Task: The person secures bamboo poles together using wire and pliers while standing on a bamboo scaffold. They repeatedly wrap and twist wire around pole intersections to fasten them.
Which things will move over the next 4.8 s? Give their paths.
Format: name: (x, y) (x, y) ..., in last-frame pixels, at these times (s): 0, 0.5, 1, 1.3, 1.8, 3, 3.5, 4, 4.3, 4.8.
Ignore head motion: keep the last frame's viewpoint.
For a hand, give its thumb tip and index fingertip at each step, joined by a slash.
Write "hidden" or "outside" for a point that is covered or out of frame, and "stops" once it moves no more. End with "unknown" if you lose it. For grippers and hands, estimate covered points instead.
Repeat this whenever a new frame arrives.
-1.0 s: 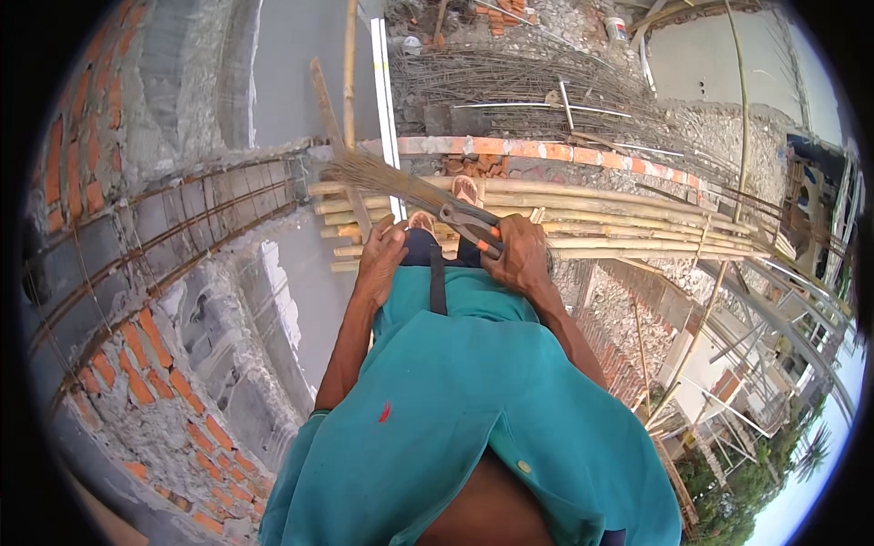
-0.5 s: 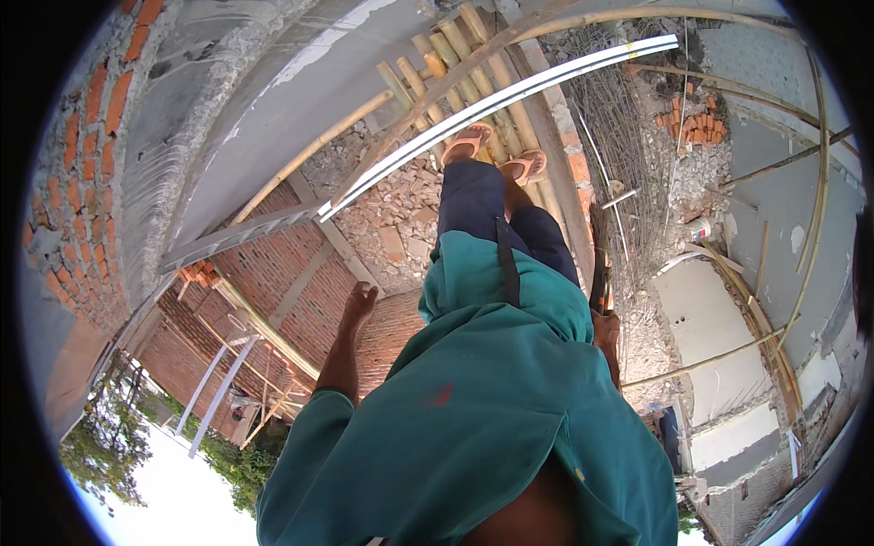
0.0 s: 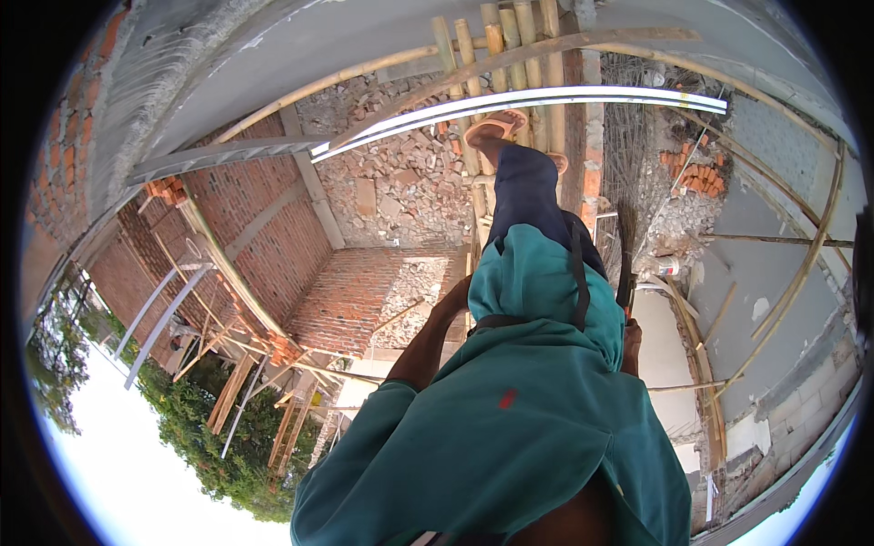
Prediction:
bundle of tie wire with pliers: (625, 262) (588, 268) (539, 254) (535, 220) (536, 212) hidden (542, 209) stops
long wooden plank: (485, 66) (485, 66) (485, 66) (485, 66) (575, 33) (614, 127) (666, 238) (585, 296) (551, 317) (518, 271)
left hand: (489, 292)/(487, 280) (395, 199)/(391, 192) (472, 80)/(464, 61) (505, 62)/(495, 37) (510, 57)/(510, 35) (568, 105)/(602, 129) (631, 100)/(659, 129) (604, 94)/(629, 102) (600, 78)/(620, 72) (550, 49)/(558, 30)
right hand: (613, 319)/(621, 325) (552, 307)/(550, 315) (510, 258)/(508, 268) (511, 215)/(508, 227) (512, 198)/(505, 209) (658, 151)/(670, 177) (692, 224)/(692, 250) unknown

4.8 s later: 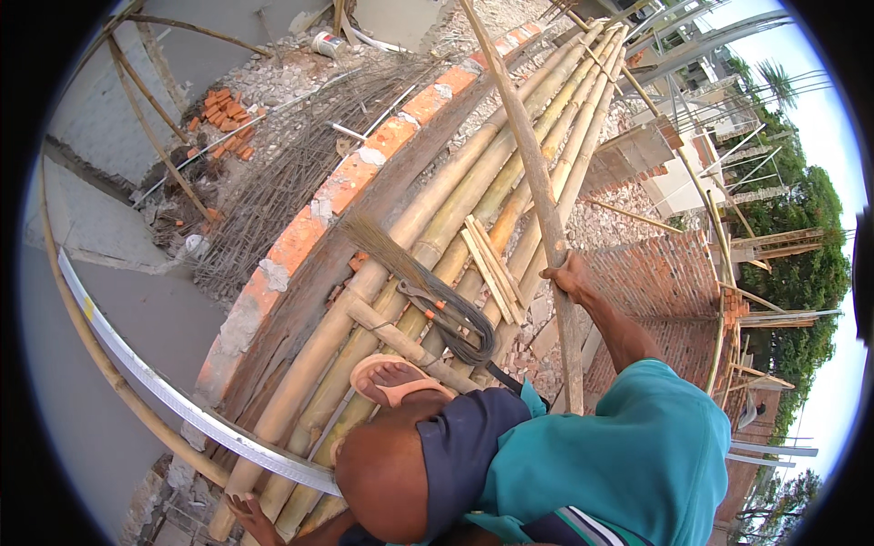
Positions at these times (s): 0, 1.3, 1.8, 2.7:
long wooden plank: (542, 198) (494, 165) stops
long silver metal channel: (153, 385) (179, 431) (123, 410) (291, 225)
left hand: (242, 493)/(222, 492) (318, 456)/(297, 466) (232, 446)/(203, 454) (373, 487)/(329, 475)
right hand: (542, 272)/(556, 255) (392, 335)/(373, 312) (364, 514)/(333, 496) (288, 214)/(296, 209)

